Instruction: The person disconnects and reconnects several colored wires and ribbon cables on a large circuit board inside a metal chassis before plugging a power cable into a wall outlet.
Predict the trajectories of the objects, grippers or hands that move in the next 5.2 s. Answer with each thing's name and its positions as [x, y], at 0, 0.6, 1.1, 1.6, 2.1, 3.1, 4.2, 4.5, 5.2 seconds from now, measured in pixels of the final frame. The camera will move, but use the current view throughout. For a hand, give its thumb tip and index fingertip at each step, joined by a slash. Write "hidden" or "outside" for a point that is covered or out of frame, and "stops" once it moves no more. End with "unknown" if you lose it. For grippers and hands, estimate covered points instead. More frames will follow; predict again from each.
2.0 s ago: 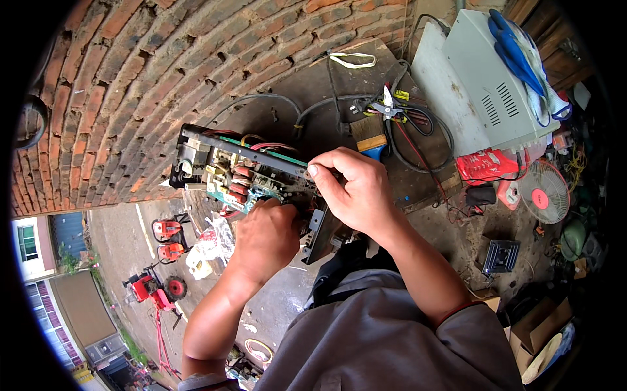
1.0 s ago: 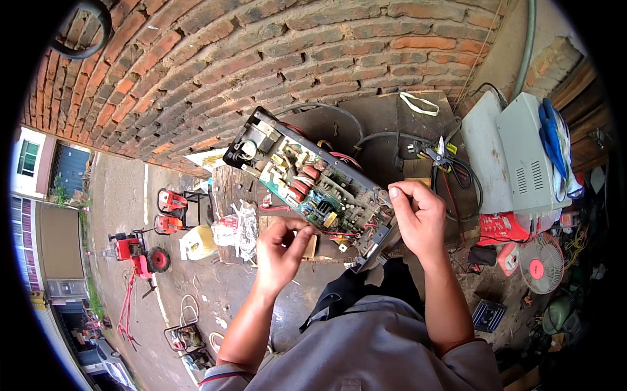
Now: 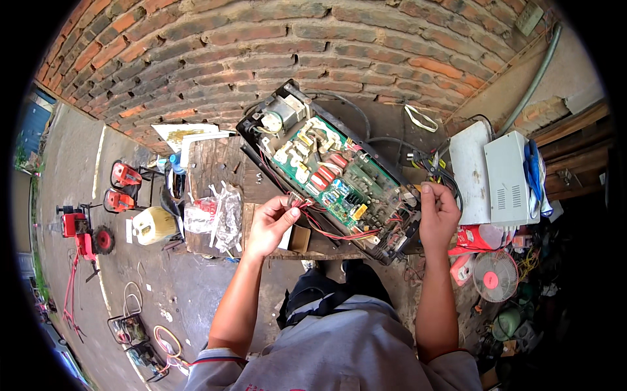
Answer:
red wire bundle with connectors: [306, 207] [313, 212] [313, 208] [324, 201] [321, 198] [317, 202] [310, 205] stops
left hand: [298, 211]/[298, 208] [310, 217]/[306, 211] [317, 214]/[313, 204] [324, 207]/[323, 199] [322, 205]/[318, 196] [317, 205]/[308, 193] [300, 203]/[292, 190] [300, 200]/[292, 191] [299, 195]/[291, 190]
right hand: [426, 189]/[423, 187] [391, 202]/[394, 196] [335, 211]/[337, 209] [342, 198]/[344, 196] [344, 198]/[345, 197] [339, 207]/[337, 201] [395, 220]/[398, 217] [401, 223]/[405, 218] [423, 228]/[426, 223]

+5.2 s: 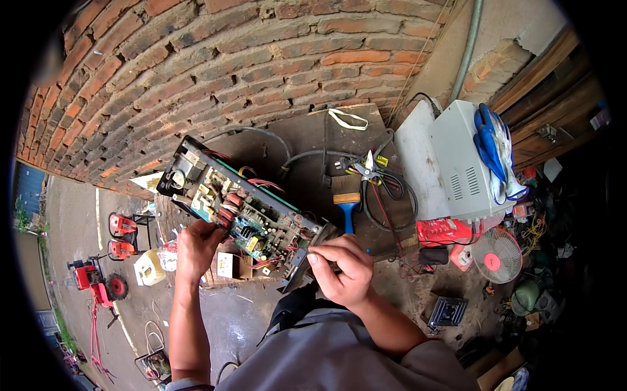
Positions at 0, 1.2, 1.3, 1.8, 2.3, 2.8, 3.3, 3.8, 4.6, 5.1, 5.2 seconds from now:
black power cable with plug: [326, 181] hidden hidden [331, 152] [390, 82] [427, 7] outside outside outside outside outside
left hand: [219, 232]/[214, 228] [224, 304]/[219, 297] [179, 244]/[177, 233] [178, 162]/[185, 164] [167, 165]/[175, 167] [176, 279]/[176, 276] [218, 195]/[217, 183] outside outside outside outside
right hand: [314, 254]/[315, 249] [325, 164]/[318, 159] [333, 168]/[326, 164] [340, 144]/[329, 135] [378, 80]/[380, 76] [421, 12]/[409, 14] outside outside/[388, 3] outside stops

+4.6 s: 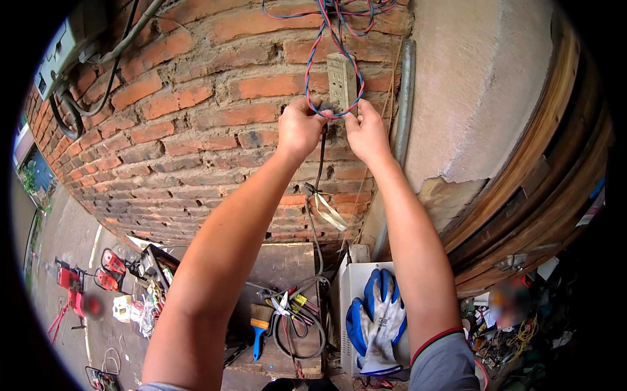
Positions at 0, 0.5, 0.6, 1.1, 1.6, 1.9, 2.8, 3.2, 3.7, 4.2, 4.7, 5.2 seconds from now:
left hand: [329, 114]/[323, 108] [330, 117]/[321, 111] [330, 116]/[321, 113] [332, 116]/[322, 118] [336, 119]/[319, 108] [195, 160]/[192, 150] [156, 244]/[160, 249] [161, 238]/[166, 240] [160, 234]/[167, 234] stops
right hand: [349, 112]/[354, 102] [345, 116]/[352, 103] [346, 116]/[353, 103] [344, 117]/[349, 111] [346, 115]/[353, 102] [358, 124]/[365, 111] outside unknown

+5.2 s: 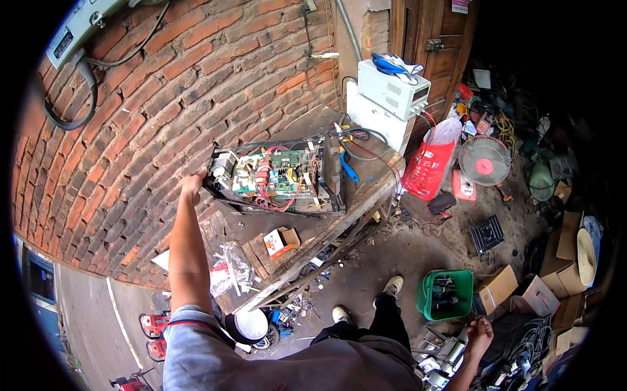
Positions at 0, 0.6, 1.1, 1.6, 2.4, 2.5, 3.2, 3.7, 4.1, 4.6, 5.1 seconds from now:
black power cable with plug: [305, 8] [305, 8] [305, 8] [305, 8] [305, 8] [305, 8] [305, 8] [305, 8] [305, 8] [311, 11] [316, 14]
left hand: [204, 168]/[207, 172] [202, 170]/[206, 174] [193, 173]/[198, 182] [194, 172]/[200, 177] [196, 170]/[201, 173] [195, 170]/[201, 173] [187, 178]/[190, 180] [293, 330]/[294, 330] [296, 351]/[298, 353] [369, 350]/[369, 352] [371, 331]/[374, 331]
right hand: [483, 317]/[479, 319] [423, 330]/[421, 334] [389, 340]/[391, 340] [387, 335]/[389, 336] [389, 343]/[391, 343] [390, 344]/[391, 344] [398, 342]/[399, 342] [406, 288]/[404, 288] [351, 86]/[348, 87] [303, 5]/[306, 13] outside/[315, 5]

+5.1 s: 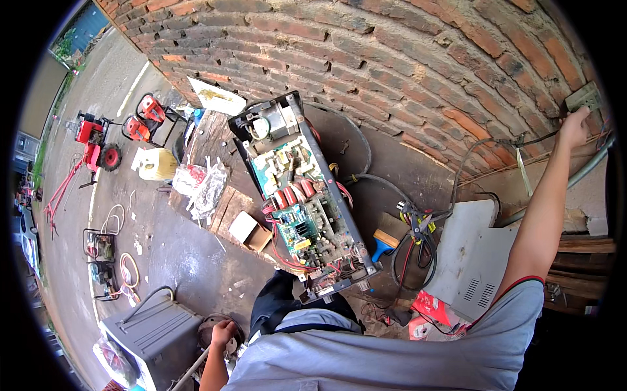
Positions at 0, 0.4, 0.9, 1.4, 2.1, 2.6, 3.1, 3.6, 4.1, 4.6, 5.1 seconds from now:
black power cable with plug: [566, 125] [570, 126] [564, 140] [444, 278] hidden hidden hidden hidden hidden [361, 325] [360, 325]
left hand: [233, 322]/[235, 323] [235, 321]/[237, 322] [242, 322]/[243, 323] [242, 314]/[245, 314] [229, 300]/[231, 301] [229, 296]/[232, 297] [230, 290]/[233, 291] [236, 287]/[238, 287] [250, 291]/[250, 289] [269, 264]/[276, 246] [284, 257]/[293, 239]
right hand: [582, 105]/[576, 118] [570, 99]/[578, 119] [567, 116]/[568, 126] [469, 272]/[462, 264] [403, 305]/[406, 295] [389, 311]/[389, 312] [384, 311]/[383, 313] [383, 314]/[384, 309] [381, 313]/[380, 309] stops

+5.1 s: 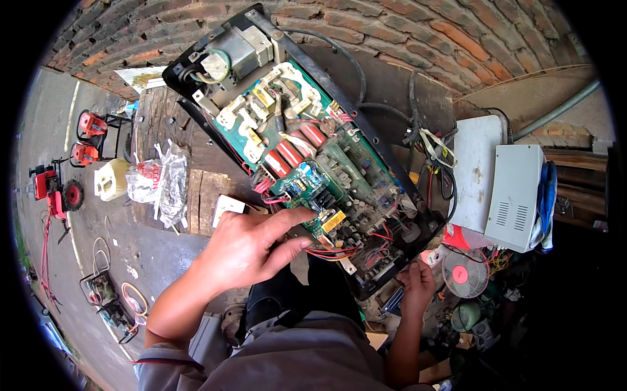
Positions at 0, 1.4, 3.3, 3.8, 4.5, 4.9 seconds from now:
black power cable with plug: [403, 282] [403, 262] [388, 258] [361, 277] [322, 301] [318, 300]
left hand: [305, 245]/[308, 217] [296, 232]/[309, 210] [270, 246]/[272, 231] [284, 242]/[299, 219] [287, 234]/[308, 212] [281, 228]/[313, 207]
right hand: [415, 265]/[412, 260] [410, 267]/[407, 262] [393, 264]/[390, 260] [378, 279]/[376, 274] [325, 303]/[327, 297] [321, 301]/[324, 296]

